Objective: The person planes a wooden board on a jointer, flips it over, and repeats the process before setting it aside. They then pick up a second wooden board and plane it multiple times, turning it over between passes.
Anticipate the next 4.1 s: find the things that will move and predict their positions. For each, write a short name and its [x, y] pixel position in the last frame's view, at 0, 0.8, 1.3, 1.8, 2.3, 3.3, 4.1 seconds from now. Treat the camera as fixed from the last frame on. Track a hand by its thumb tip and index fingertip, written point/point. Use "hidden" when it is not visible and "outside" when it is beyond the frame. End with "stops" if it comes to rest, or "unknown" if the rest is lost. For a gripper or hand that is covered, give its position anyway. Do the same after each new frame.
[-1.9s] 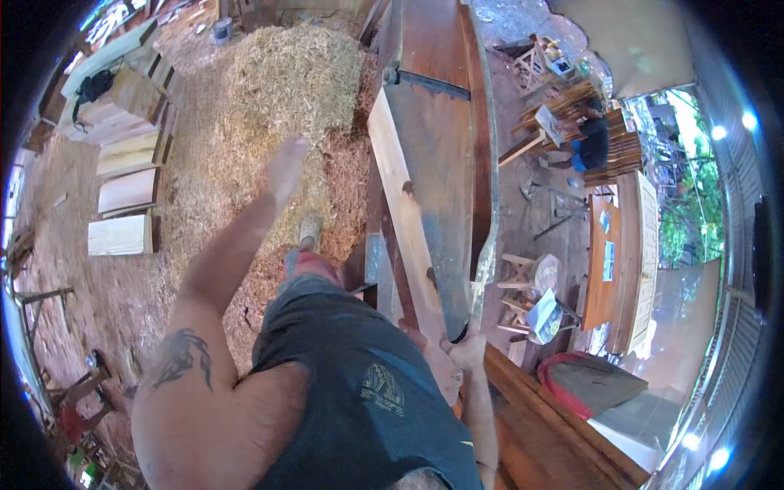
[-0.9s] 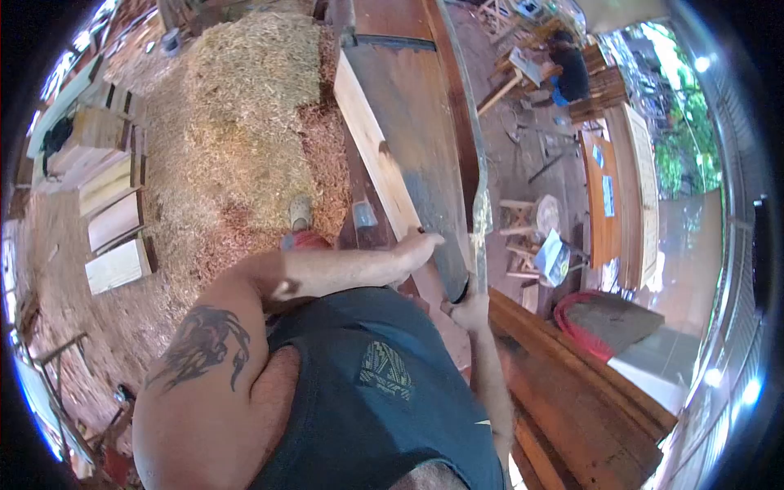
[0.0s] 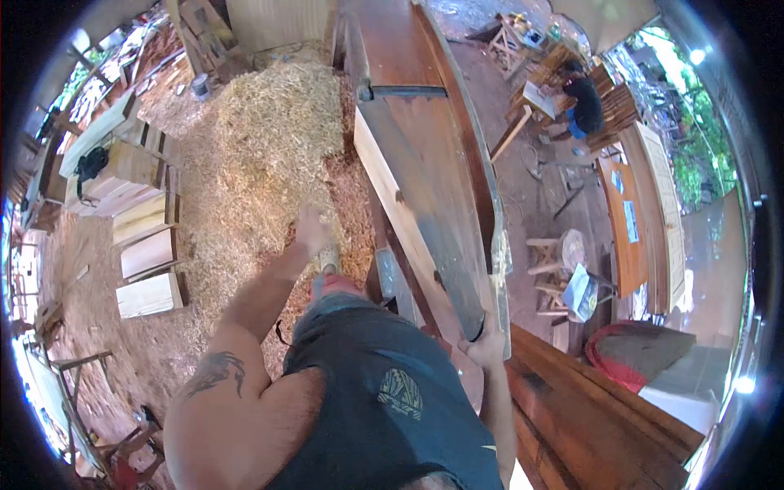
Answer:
thick wooden board with a dark weathered face: [424, 211] [425, 213] [380, 226] [393, 215] [426, 233] [457, 296] [466, 332]
left hand: [328, 221]/[319, 206] [379, 181]/[420, 164] [307, 220]/[324, 188] [336, 269]/[310, 247] [403, 281]/[376, 254] [360, 298]/[344, 298] [463, 223]/[457, 212]
right hand: [465, 334]/[483, 308] [459, 339]/[485, 311] [483, 267]/[490, 244] [437, 239]/[453, 226] [388, 341]/[407, 317] [467, 400]/[478, 368] [487, 407]/[479, 404]

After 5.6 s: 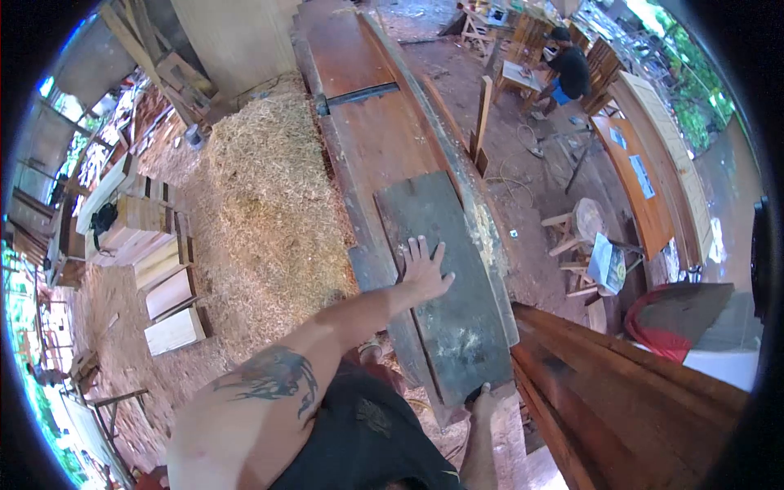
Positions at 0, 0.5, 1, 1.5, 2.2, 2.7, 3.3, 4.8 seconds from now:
thick wooden board with a dark weathered face: [446, 284] [430, 225] [415, 188] [401, 152] [399, 136] [397, 123] [397, 121] [396, 115]
left hand: [451, 276]/[438, 242] [446, 192]/[425, 170] [431, 156]/[411, 136] [415, 124]/[397, 107] [409, 111]/[393, 94] [406, 103]/[390, 88] [404, 98]/[388, 84] [401, 94]/[385, 80]
right hand: [486, 382]/[476, 388] [473, 324]/[465, 343] [463, 292]/[452, 303] [451, 246]/[435, 264] [443, 222]/[431, 237] [438, 207]/[429, 220] [433, 203]/[425, 219] [411, 182]/[416, 166]

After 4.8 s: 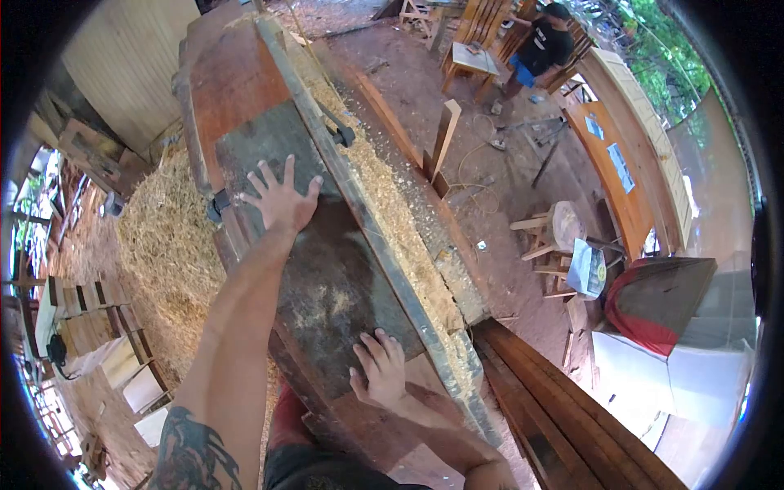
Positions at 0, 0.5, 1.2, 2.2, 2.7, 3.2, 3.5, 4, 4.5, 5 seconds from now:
thick wooden board with a dark weathered face: [312, 243] [303, 232] [289, 204] [272, 170] [266, 150] [258, 136] [256, 127] [239, 121] [229, 120] [225, 116]
right hand: [358, 368]/[360, 347] [351, 349]/[356, 327] [333, 317]/[336, 292] [306, 266]/[309, 240] [290, 234]/[296, 212] [274, 202]/[287, 179] [264, 189]/[281, 166] [260, 180]/[276, 155] [256, 169]/[269, 146] [254, 157]/[269, 134]

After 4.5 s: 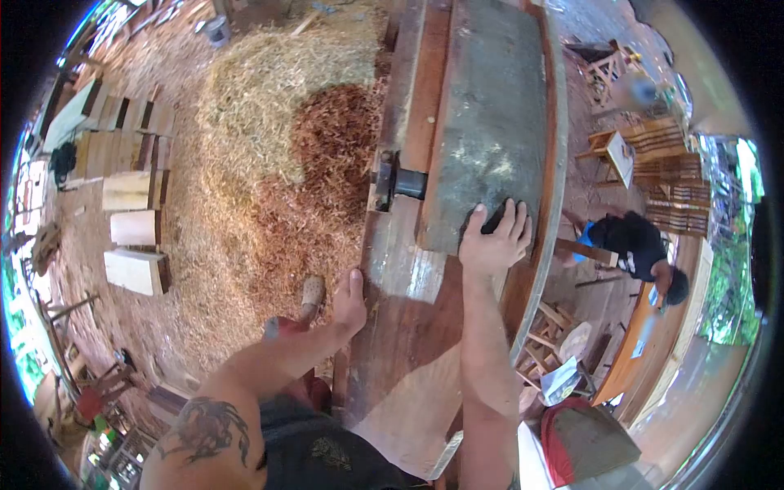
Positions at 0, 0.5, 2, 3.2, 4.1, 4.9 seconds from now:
thick wooden board with a dark weathered face: [490, 120] [486, 106] [438, 41] [406, 8] [477, 15] [378, 286]
left hand: [354, 272]/[356, 269] [354, 276]/[356, 271] [360, 276]/[357, 270] [365, 277]/[354, 268] [363, 275]/[355, 268] [268, 300]/[269, 299]
right hand: [481, 207]/[511, 200] [485, 187]/[515, 181] [407, 68]/[450, 64] [355, 67]/[391, 13] [476, 69]/[496, 71] [383, 437]/[442, 418]

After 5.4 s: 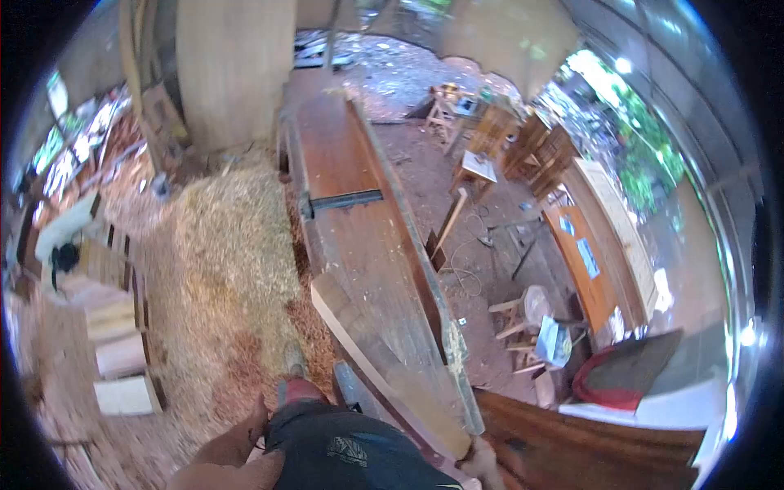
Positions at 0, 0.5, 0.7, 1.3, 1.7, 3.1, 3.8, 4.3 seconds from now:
thick wooden board with a dark weathered face: [386, 367] [412, 391] [409, 399] [398, 417] [389, 429] [390, 458] [441, 444] [435, 443]
left hand: [261, 392]/[264, 395] [334, 336]/[362, 312] [327, 340]/[343, 316] [303, 460]/[291, 441] [290, 474]/[274, 453] [257, 466]/[251, 457] [295, 415]/[289, 413] [346, 378]/[335, 377]
right hand: [458, 459]/[469, 432] [460, 466]/[480, 462] [468, 458]/[487, 451] [434, 412]/[438, 402] [363, 436]/[395, 427] [394, 481]/[430, 456] outside/[470, 481] outside/[471, 488]

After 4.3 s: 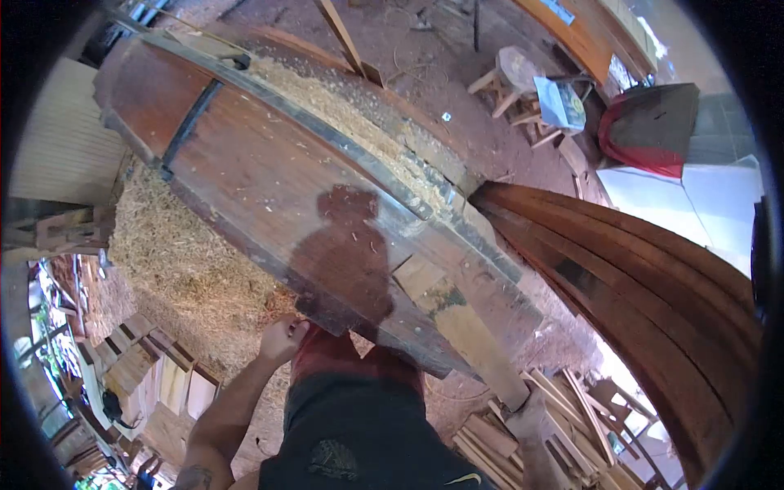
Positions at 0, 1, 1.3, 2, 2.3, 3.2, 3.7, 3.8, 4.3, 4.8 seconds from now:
thick wooden board with a dark weathered face: [463, 331] [463, 331] [460, 321] [368, 205] [370, 219] [412, 213] [423, 223] [416, 214] [356, 180] [272, 130]
left hand: [306, 327]/[298, 330] [285, 331]/[290, 340] [282, 331]/[299, 346] [391, 248]/[363, 228] [397, 228]/[383, 221] [386, 194]/[375, 192] [382, 192]/[373, 186] [373, 184]/[365, 181] [339, 151]/[341, 153] [264, 114]/[278, 123]
right hand: [504, 404]/[526, 381] [470, 366]/[490, 335] [460, 344]/[478, 311] [474, 335]/[503, 268] [499, 345]/[511, 298] [510, 322]/[521, 264] [513, 323]/[524, 282] [509, 318]/[519, 275] [485, 297]/[493, 248] [413, 250]/[425, 209]

